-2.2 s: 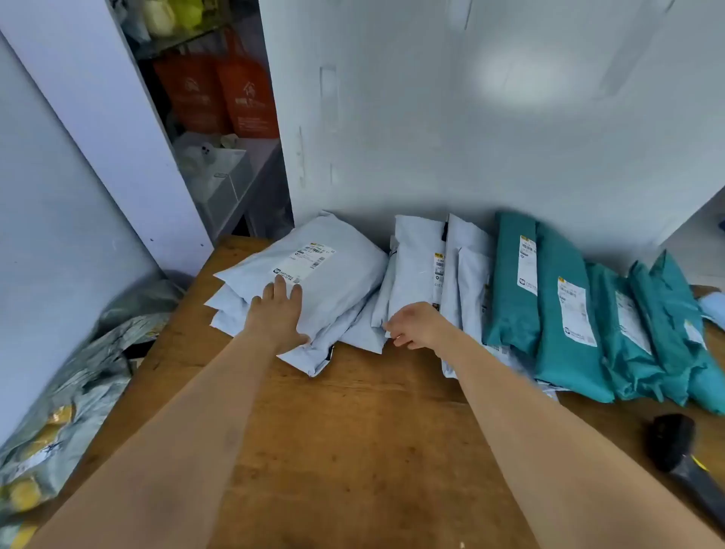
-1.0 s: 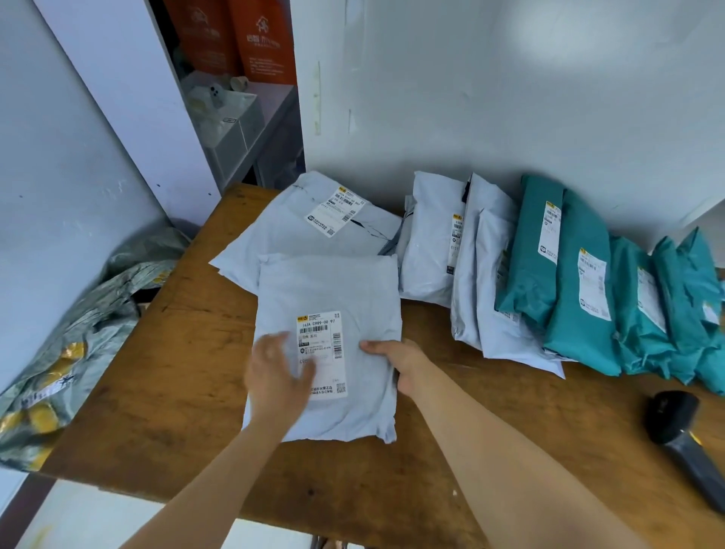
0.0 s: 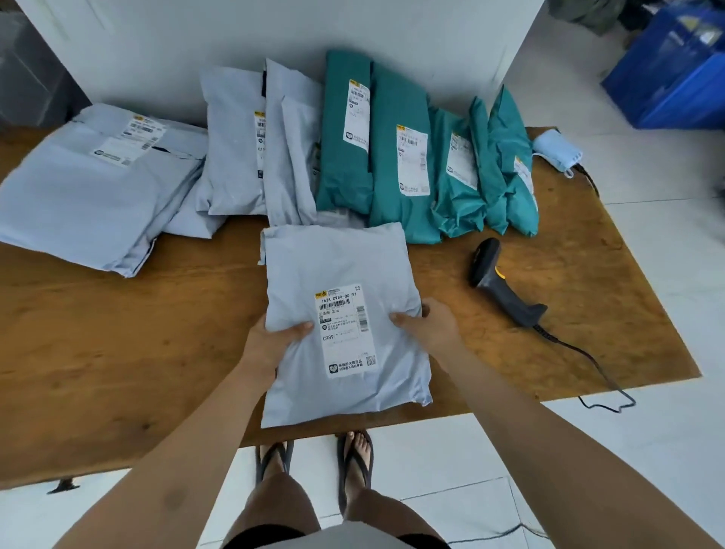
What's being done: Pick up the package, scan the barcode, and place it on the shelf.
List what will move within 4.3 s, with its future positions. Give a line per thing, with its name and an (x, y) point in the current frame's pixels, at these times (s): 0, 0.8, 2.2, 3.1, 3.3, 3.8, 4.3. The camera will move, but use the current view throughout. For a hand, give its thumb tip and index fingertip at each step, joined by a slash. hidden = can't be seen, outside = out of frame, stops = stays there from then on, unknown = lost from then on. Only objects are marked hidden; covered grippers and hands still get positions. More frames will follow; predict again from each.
black handheld barcode scanner: (498, 285) (454, 297) (398, 359) (404, 358) (431, 314) (446, 292) (452, 298)
left hand: (315, 323)/(297, 310) (313, 330)/(299, 321) (309, 331)/(297, 320) (308, 331)/(297, 322) (310, 333)/(298, 323) (308, 331)/(283, 319) (313, 342)/(276, 297)
right hand: (390, 308)/(407, 307) (449, 315)/(462, 305) (387, 381)/(389, 379) (395, 386)/(400, 384) (404, 337)/(413, 318) (433, 310)/(456, 296) (369, 323)/(406, 289)

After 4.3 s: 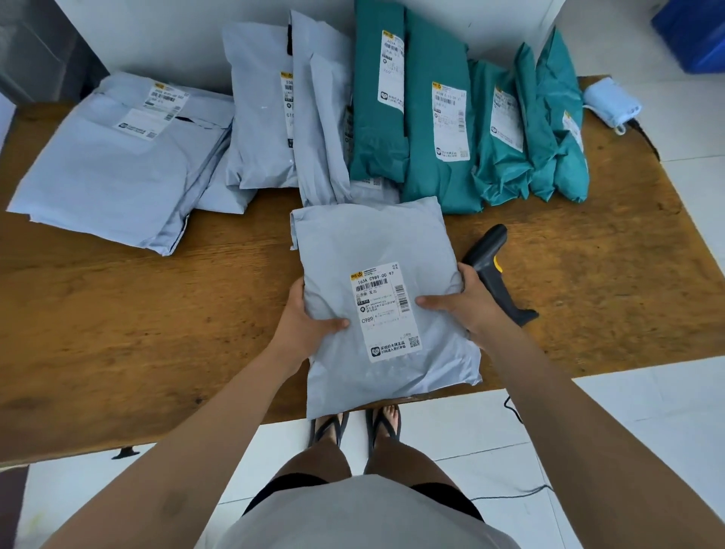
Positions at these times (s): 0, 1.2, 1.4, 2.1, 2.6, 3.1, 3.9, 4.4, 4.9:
grey mailer bag with label: (383, 303) hidden hidden outside outside outside outside outside outside
left hand: (354, 319)/(313, 274) outside unknown

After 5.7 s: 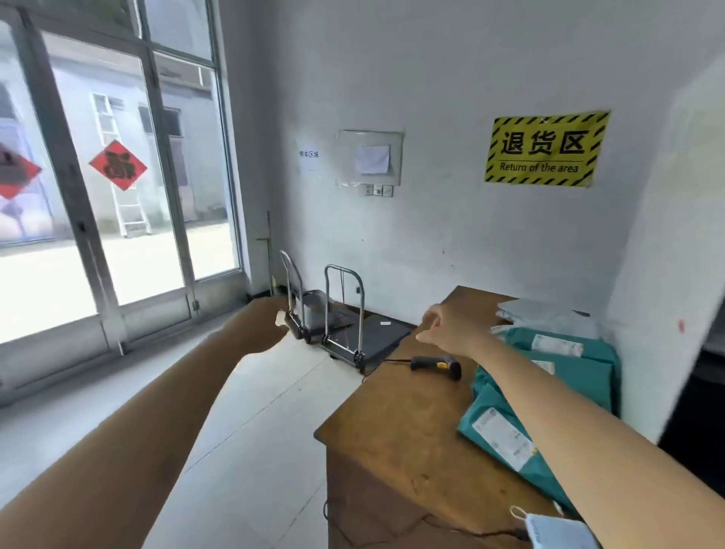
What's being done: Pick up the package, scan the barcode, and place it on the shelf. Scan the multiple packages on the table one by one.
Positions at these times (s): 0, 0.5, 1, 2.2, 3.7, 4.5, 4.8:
grey mailer bag with label: (542, 314) (542, 314) (542, 314) (542, 314) (502, 315) (461, 334) (462, 342)
left hand: (285, 326)/(288, 308) (216, 260)/(218, 252) (246, 224)/(249, 218) (448, 232)/(455, 232) (468, 310)/(474, 310) (464, 316)/(467, 316) (460, 316)/(463, 319)
right hand: (415, 336)/(421, 320) (316, 270)/(323, 262) (308, 237)/(317, 232) (458, 247)/(469, 249) (497, 307)/(496, 312) (451, 333)/(449, 335) (439, 357)/(445, 365)

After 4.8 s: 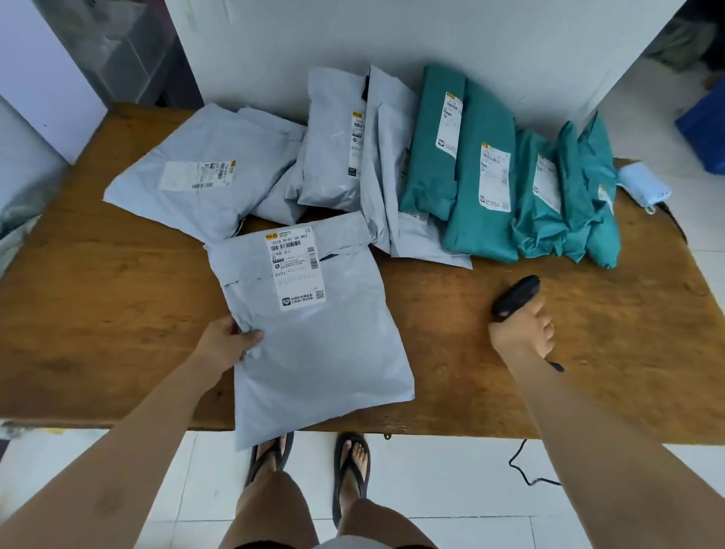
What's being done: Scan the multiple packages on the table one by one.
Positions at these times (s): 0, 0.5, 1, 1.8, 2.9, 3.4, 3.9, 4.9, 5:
grey mailer bag with label: (312, 328) (315, 339) (297, 343) (296, 345) (298, 343) (278, 343) (128, 355) (107, 355) (107, 355)
grey mailer bag with label: (202, 173) (202, 173) (202, 173) (202, 173) (202, 173) (202, 173) (202, 173) (225, 203) (241, 245)
black handheld barcode scanner: (521, 308) (431, 315) (343, 330) (338, 324) (335, 322) (339, 314) (305, 293) (339, 267) (351, 269)
left hand: (262, 334)/(259, 327) (265, 346)/(263, 338) (260, 349)/(260, 343) (261, 349)/(262, 343) (261, 348)/(262, 343) (229, 346)/(227, 339) (48, 314)/(11, 298) (237, 213)/(235, 204) (273, 268)/(265, 254)
right hand: (492, 328)/(537, 302) (411, 327)/(417, 322) (330, 346)/(335, 355) (326, 343)/(327, 352) (323, 341)/(325, 350) (325, 331)/(336, 338) (289, 310)/(299, 316) (319, 279)/(334, 288) (331, 283)/(344, 291)

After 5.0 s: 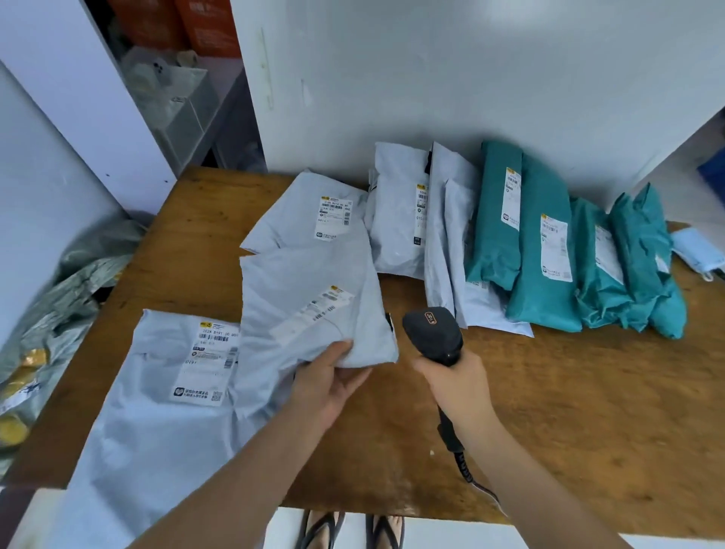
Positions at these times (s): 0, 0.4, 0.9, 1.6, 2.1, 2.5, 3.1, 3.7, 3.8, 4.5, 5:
grey mailer bag with label: (164, 424) (164, 424) (164, 424) (164, 424) (164, 424) (164, 424) (164, 424) (164, 424) outside (177, 445) (117, 442)
grey mailer bag with label: (312, 311) (345, 394) (349, 388) (375, 399) (373, 399) (374, 399) (280, 370) (215, 426) (220, 422) (167, 342) (157, 339)
black handheld barcode scanner: (439, 353) (447, 384) (443, 401) (455, 425) (454, 427) (454, 430) (447, 401) (415, 406) (412, 400) (402, 373) (439, 345)
left hand: (357, 345)/(347, 330) (335, 401)/(338, 405) (311, 370)/(303, 366) (360, 432)/(344, 427) (361, 438)/(348, 431) (361, 438)/(347, 430) (277, 427)/(279, 398) (183, 488)/(161, 520) (189, 482)/(177, 500) (143, 390)/(73, 415) (329, 286)/(330, 252)
right hand: (415, 364)/(431, 375) (427, 398)/(432, 405) (423, 417)/(429, 422) (427, 433)/(430, 439) (428, 436)/(427, 435) (425, 440)/(426, 438) (419, 408)/(428, 420) (386, 416)/(397, 430) (385, 412)/(397, 429) (374, 385)/(391, 404) (412, 351)/(431, 370)

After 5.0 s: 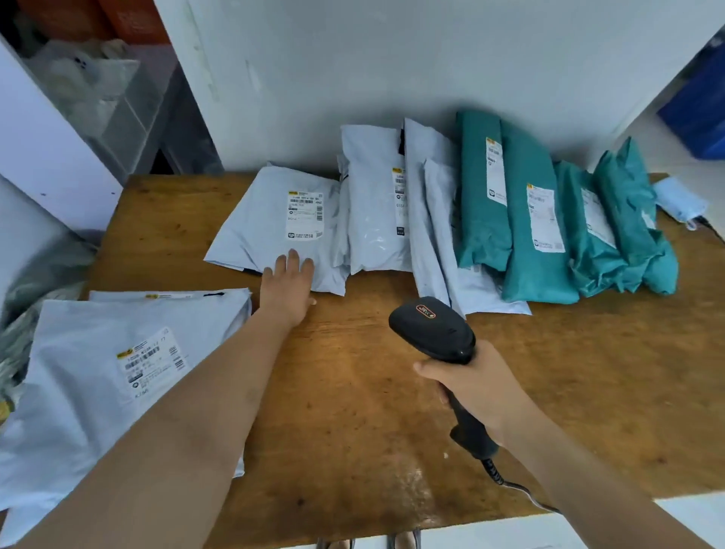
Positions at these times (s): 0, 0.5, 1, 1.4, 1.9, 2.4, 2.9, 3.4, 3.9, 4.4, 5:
grey mailer bag with label: (283, 226) (312, 306) (401, 433) (407, 426) (415, 435) (276, 483) (137, 430) (112, 428) (195, 390) stops
grey mailer bag with label: (446, 238) (446, 238) (446, 238) (446, 238) (446, 238) (446, 238) (446, 238) (446, 238) (443, 235) (447, 261) (415, 385)
black handheld barcode scanner: (444, 353) (465, 355) (475, 425) (482, 438) (495, 439) (451, 416) (397, 407) (449, 389) (556, 383) (574, 395) (474, 419)
left hand: (312, 292)/(306, 255) (336, 380)/(349, 353) (436, 489)/(420, 446) (344, 413)/(310, 394) (366, 408)/(336, 415) (242, 417)/(235, 391) (160, 381)/(110, 356) (239, 350)/(208, 308) (464, 264)/(414, 254) (447, 288)/(449, 299) (357, 433)/(352, 443)
right hand: (414, 362)/(439, 383) (432, 363)/(452, 383) (443, 439)/(451, 441) (450, 447)/(451, 448) (462, 451)/(466, 451) (419, 430)/(438, 449) (369, 426)/(389, 439) (417, 401)/(442, 426) (518, 391)/(536, 410) (535, 400)/(556, 418) (441, 429)/(447, 434)

